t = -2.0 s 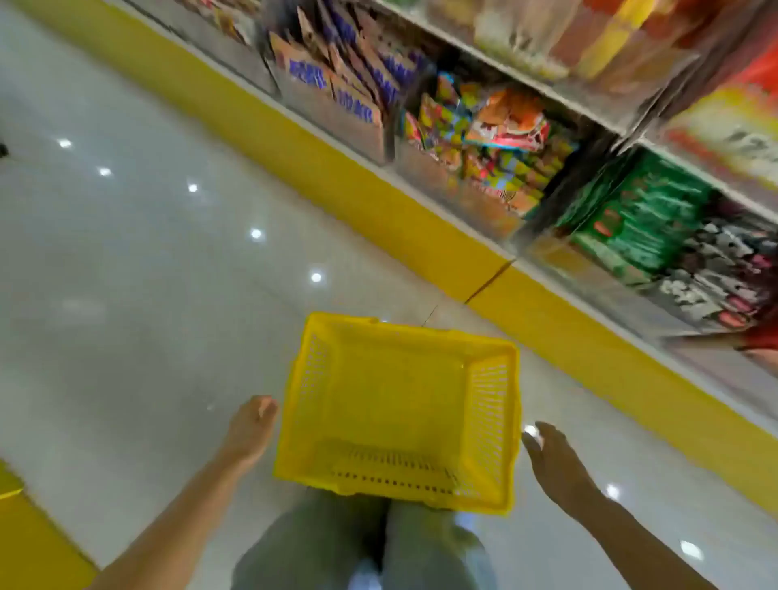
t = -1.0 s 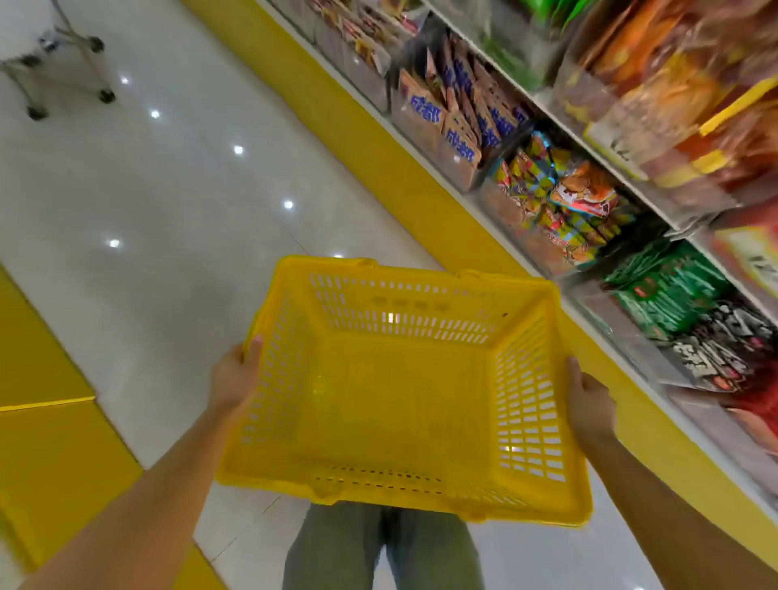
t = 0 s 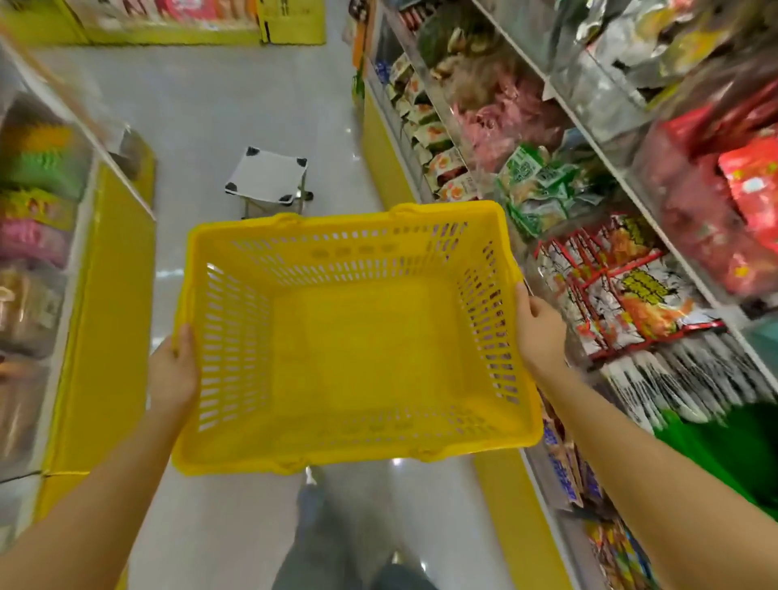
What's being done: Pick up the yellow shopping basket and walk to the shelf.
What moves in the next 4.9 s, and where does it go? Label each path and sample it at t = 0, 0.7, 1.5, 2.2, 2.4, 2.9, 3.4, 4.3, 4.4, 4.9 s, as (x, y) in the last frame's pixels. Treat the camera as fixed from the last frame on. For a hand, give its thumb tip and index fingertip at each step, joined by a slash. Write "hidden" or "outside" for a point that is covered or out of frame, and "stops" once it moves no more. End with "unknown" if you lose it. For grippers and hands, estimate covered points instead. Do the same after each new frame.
yellow shopping basket: (359, 341) (306, 143) (283, 36) (284, 4) (289, 10) (320, 28) (320, 46) (313, 114) (314, 122) (314, 131)
left hand: (182, 327)/(201, 349) (181, 123)/(189, 150) (194, 20)/(199, 46) outside/(223, 6) outside/(239, 6) outside/(286, 14) (302, 23)/(298, 35) (288, 95)/(286, 105) (289, 103)/(288, 111) (292, 109)/(292, 113)
right hand: (519, 283)/(527, 322) (426, 116)/(425, 140) (374, 25)/(373, 41) (363, 3)/(360, 31) (365, 24)/(357, 46) (384, 54)/(372, 76) (366, 75)/(355, 83) (356, 137)/(352, 147) (357, 142)/(356, 155) (358, 158)/(358, 168)

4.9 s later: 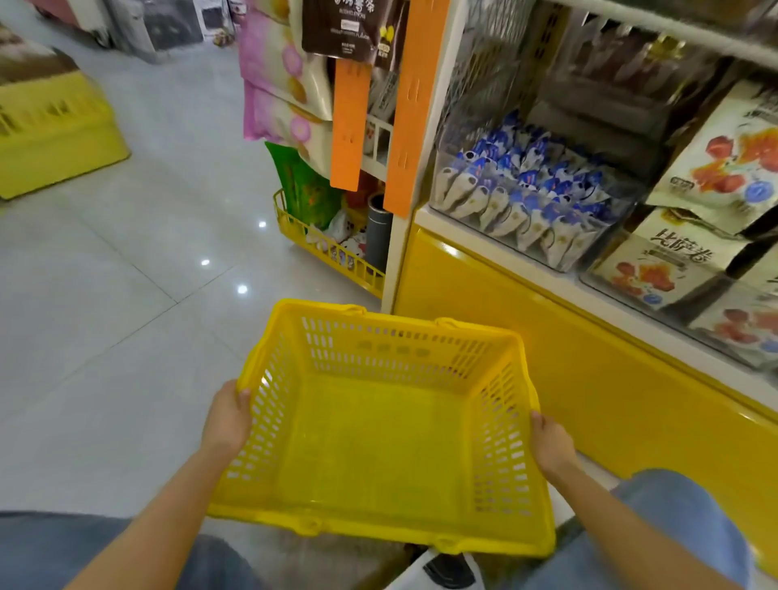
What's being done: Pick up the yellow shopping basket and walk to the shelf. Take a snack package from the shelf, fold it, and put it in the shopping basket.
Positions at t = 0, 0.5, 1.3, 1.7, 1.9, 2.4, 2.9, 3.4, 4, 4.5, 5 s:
yellow shopping basket: (384, 428) (384, 412) (393, 381) stops
blue and white cookie packet: (565, 240) (565, 240) (565, 240) (569, 233) (592, 196) (513, 244) (449, 261) (455, 285) (440, 291) (447, 268) (448, 284)
left hand: (243, 388)/(241, 391) (266, 353)/(260, 355) (489, 172)/(490, 178) (488, 168)/(497, 172) (488, 166)/(498, 165) (524, 236)/(531, 222) (459, 261)/(457, 244) (469, 268)/(471, 260) (450, 250)/(461, 261) (442, 244)/(448, 237) (444, 255)/(449, 262)
right hand: (535, 412)/(534, 428) (516, 397)/(530, 387) (576, 207)/(573, 204) (569, 196)/(574, 202) (599, 153)/(603, 163) (538, 219)/(530, 222) (464, 246)/(465, 239) (472, 255)/(470, 262) (458, 256)/(450, 255) (444, 272)/(447, 257) (448, 254)/(448, 255)

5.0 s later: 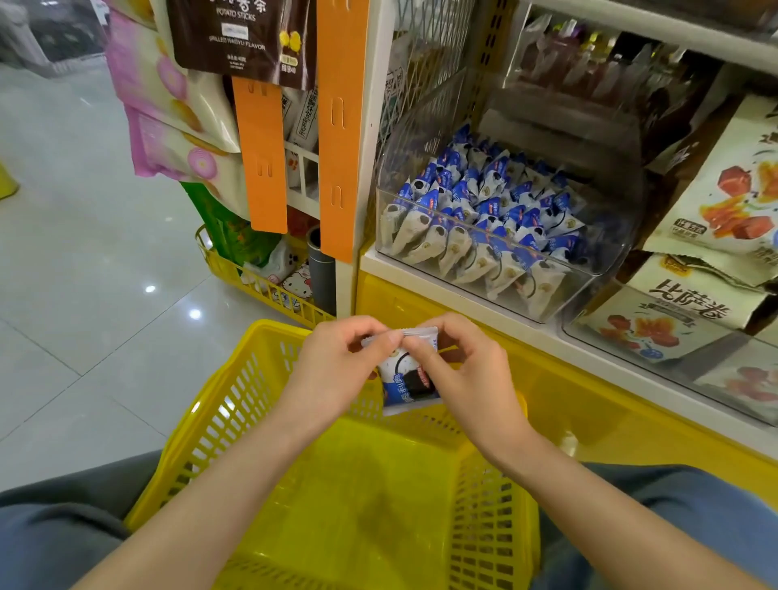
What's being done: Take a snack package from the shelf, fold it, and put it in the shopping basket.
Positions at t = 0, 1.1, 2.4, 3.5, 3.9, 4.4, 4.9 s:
blue and white cookie packet: (407, 369) (397, 342) (397, 354) (399, 341) (406, 351) (393, 356) (398, 344)
left hand: (399, 331)/(405, 346) (390, 330)/(383, 298) (401, 345)/(388, 337) (392, 336)/(387, 301) (402, 355)/(416, 307) (381, 330)/(386, 325) (385, 326)/(411, 329)
right hand: (403, 334)/(403, 334) (420, 324)/(427, 306) (398, 351)/(391, 325) (402, 345)/(401, 324) (414, 334)/(419, 339) (391, 349)/(413, 351) (422, 320)/(408, 308)

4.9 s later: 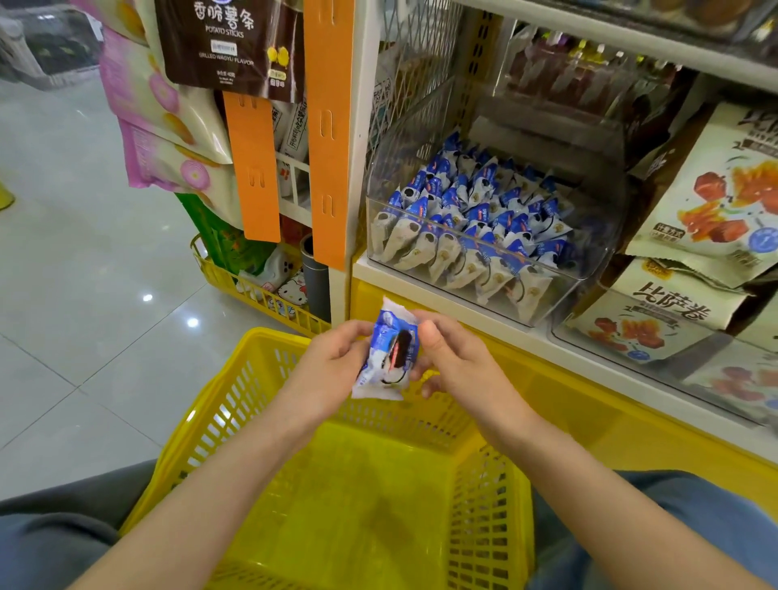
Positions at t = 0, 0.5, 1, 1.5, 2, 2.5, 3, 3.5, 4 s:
blue and white cookie packet: (389, 350) (397, 346) (453, 315) (441, 259) (423, 238) (400, 229) (466, 275) (557, 217) (525, 223)
blue and white cookie packet: hidden hidden hidden hidden (526, 250) (465, 268) (462, 344) (437, 270) (431, 266)
left hand: (375, 332)/(400, 335) (391, 362)/(391, 333) (441, 296)/(427, 271) (434, 251)/(434, 227) (417, 228)/(416, 204) (386, 228)/(421, 228) (457, 252)/(471, 252) (441, 251)/(433, 247) (433, 244)/(423, 240)
right hand: (411, 326)/(397, 315) (431, 336)/(428, 338) (461, 314)/(461, 317) (523, 219)/(518, 208) (525, 239)/(527, 245) (491, 228)/(497, 226) (457, 238)/(459, 266) (543, 193)/(561, 172) (518, 197)/(531, 183)

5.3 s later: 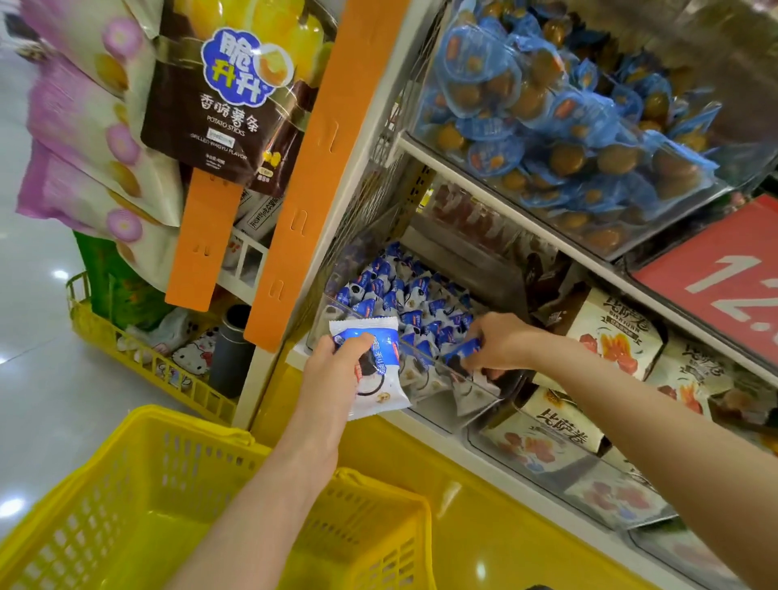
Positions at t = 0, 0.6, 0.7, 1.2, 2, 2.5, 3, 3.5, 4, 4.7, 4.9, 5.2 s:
blue and white cookie packet: (470, 375) (462, 393) stops
blue and white cookie packet: (371, 366) (378, 368) (380, 372) (386, 434) (382, 404) (369, 480) (381, 414) (351, 406) (373, 420) (383, 427) (379, 445) (368, 455)
left hand: (370, 337)/(370, 339) (375, 332)/(380, 337) (375, 337)/(382, 338) (398, 408)/(409, 397) (363, 403)/(363, 390) (359, 424)/(371, 444) (341, 399)/(329, 428) (340, 391)/(358, 395) (374, 429)/(378, 407) (376, 445)/(385, 394) (389, 453)/(378, 426) (378, 439)/(367, 425)
right hand: (460, 360)/(466, 335) (444, 350)/(459, 349) (435, 309)/(441, 324) (400, 396)/(387, 397) (406, 411)/(415, 390) (376, 423)/(373, 428) (395, 415)/(393, 415) (389, 429)/(380, 399) (406, 398)/(393, 398) (403, 408)/(389, 408) (400, 409)/(385, 409) (381, 428)/(386, 421)

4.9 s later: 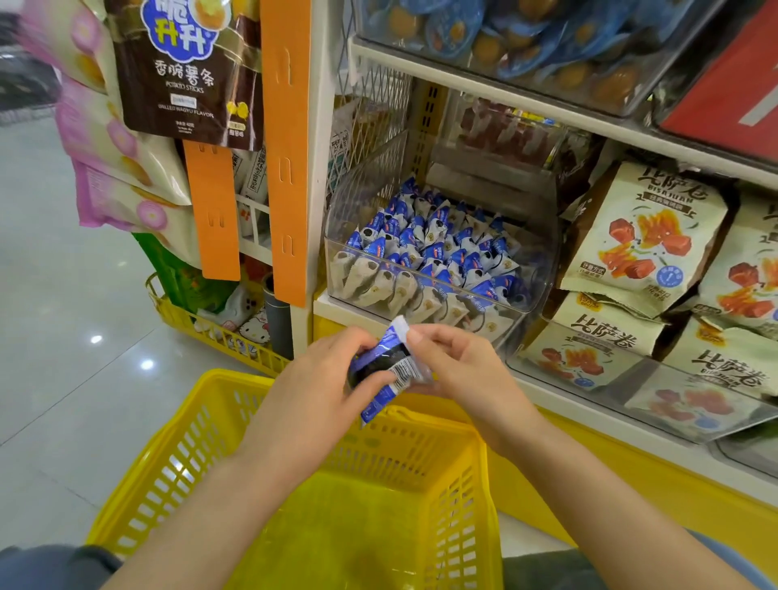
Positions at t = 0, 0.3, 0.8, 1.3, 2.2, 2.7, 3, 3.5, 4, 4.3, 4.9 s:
blue and white cookie packet: (387, 369) (378, 380) (388, 377) (391, 364) (373, 351) (389, 361) (385, 356) (412, 350) (386, 337) (367, 315) (362, 298)
left hand: (395, 374)/(384, 351) (386, 363)/(374, 351) (384, 365)/(370, 373) (390, 374)/(383, 359) (359, 355)/(347, 323) (372, 347)/(379, 337) (361, 338)/(377, 333) (410, 347)/(422, 339) (388, 323)/(401, 325) (365, 301)/(382, 301) (359, 284)/(366, 280)
right hand: (404, 333)/(392, 335) (388, 354)/(394, 346) (379, 359)/(389, 340) (394, 335)/(396, 350) (374, 348)/(386, 333) (378, 361)/(392, 341) (378, 348)/(389, 332) (386, 356)/(420, 303) (386, 340)/(401, 309) (459, 247)/(448, 237) (439, 284)/(456, 292)

